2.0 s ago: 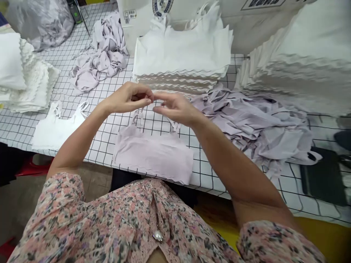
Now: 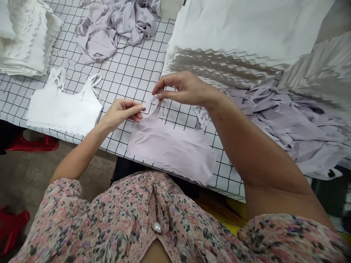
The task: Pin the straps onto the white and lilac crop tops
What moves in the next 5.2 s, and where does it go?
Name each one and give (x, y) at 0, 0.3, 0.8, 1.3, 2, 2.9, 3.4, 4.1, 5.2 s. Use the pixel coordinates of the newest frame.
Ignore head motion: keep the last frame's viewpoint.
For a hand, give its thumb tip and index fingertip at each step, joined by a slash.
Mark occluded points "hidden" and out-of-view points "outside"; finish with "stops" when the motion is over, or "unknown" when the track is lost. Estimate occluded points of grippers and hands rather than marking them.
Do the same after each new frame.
lilac crop top with straps: (171, 148) (172, 147) (173, 150) (178, 149) (177, 150) (177, 154) (177, 153) (177, 153) (176, 148)
left hand: (146, 106)/(144, 111) (141, 110)/(137, 113) (162, 115)/(154, 114) (174, 119)/(161, 116) (173, 116)/(163, 114) (164, 135)/(160, 135) (164, 135)/(160, 136) (164, 135)/(159, 136) (162, 136)/(156, 135)
right hand: (152, 100)/(152, 98) (151, 98)/(153, 95) (151, 116)/(150, 115) (164, 118)/(165, 120) (169, 115)/(167, 118) (167, 129)/(165, 135) (168, 130)/(167, 135) (167, 129)/(167, 135) (166, 94)/(160, 98)

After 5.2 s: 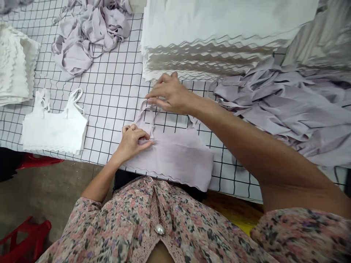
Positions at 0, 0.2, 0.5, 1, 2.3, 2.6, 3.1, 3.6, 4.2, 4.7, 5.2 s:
lilac crop top with straps: (169, 153) (167, 155) (165, 153) (163, 151) (158, 143) (165, 158) (164, 154) (167, 156) (169, 158) (170, 157) (164, 155)
left hand: (154, 142)/(147, 142) (150, 138)/(147, 139) (142, 134)/(139, 133) (153, 159)/(149, 133) unknown
right hand: (149, 100)/(145, 103) (165, 125)/(153, 121) (157, 167)/(147, 150) (171, 168)/(184, 148) (208, 84)/(212, 82) (231, 145)/(227, 130) (222, 177)/(202, 157) (230, 196)/(210, 183) (231, 147)/(199, 138) (205, 140)/(205, 140) (193, 143)/(192, 145)

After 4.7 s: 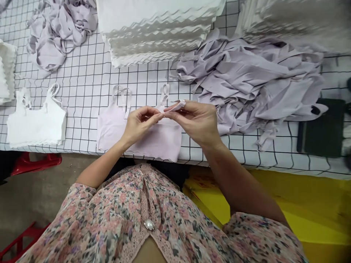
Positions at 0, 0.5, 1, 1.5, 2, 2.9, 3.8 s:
left hand: (165, 116)/(160, 118) (160, 129)/(156, 128) (161, 128)/(157, 129) (161, 129)/(157, 130) (161, 128)/(155, 131) (157, 126)/(155, 123) (149, 133)/(152, 119)
right hand: (163, 113)/(163, 113) (161, 121)/(162, 124) (163, 124)/(162, 127) (164, 124)/(163, 128) (158, 124)/(156, 128) (174, 96)/(163, 81) (165, 80)/(161, 84)

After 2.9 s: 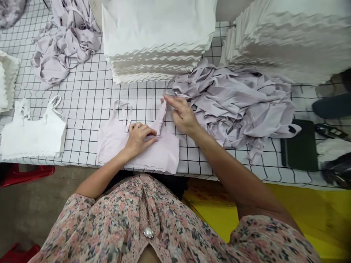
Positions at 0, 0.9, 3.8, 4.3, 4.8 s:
left hand: (157, 139)/(155, 136) (149, 145)/(152, 132) unknown
right hand: (172, 111)/(162, 97) (163, 97)/(160, 99) (257, 162)/(237, 183) (242, 161)/(230, 179) (266, 158)/(234, 170)

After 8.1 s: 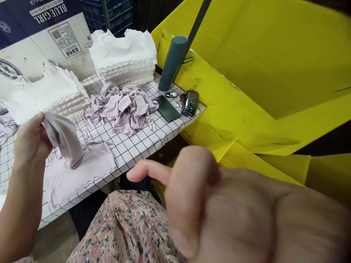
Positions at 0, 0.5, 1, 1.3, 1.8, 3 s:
lilac crop top with straps: (65, 137) (65, 138) (72, 137) (70, 132) (78, 126) (27, 139)
crumpled white tissue: hidden hidden (199, 93) (178, 103) (164, 125) hidden
left hand: (49, 117)/(45, 119) (49, 115)/(48, 118) (55, 114)/(55, 118) (60, 114)/(56, 113) (56, 120)/(54, 109) (4, 130)/(22, 130)

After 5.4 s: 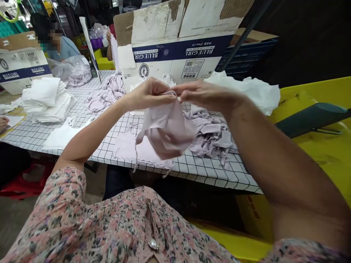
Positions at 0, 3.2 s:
lilac crop top with straps: (167, 126) (155, 112)
left hand: (176, 101)/(163, 108) (123, 107)/(125, 104)

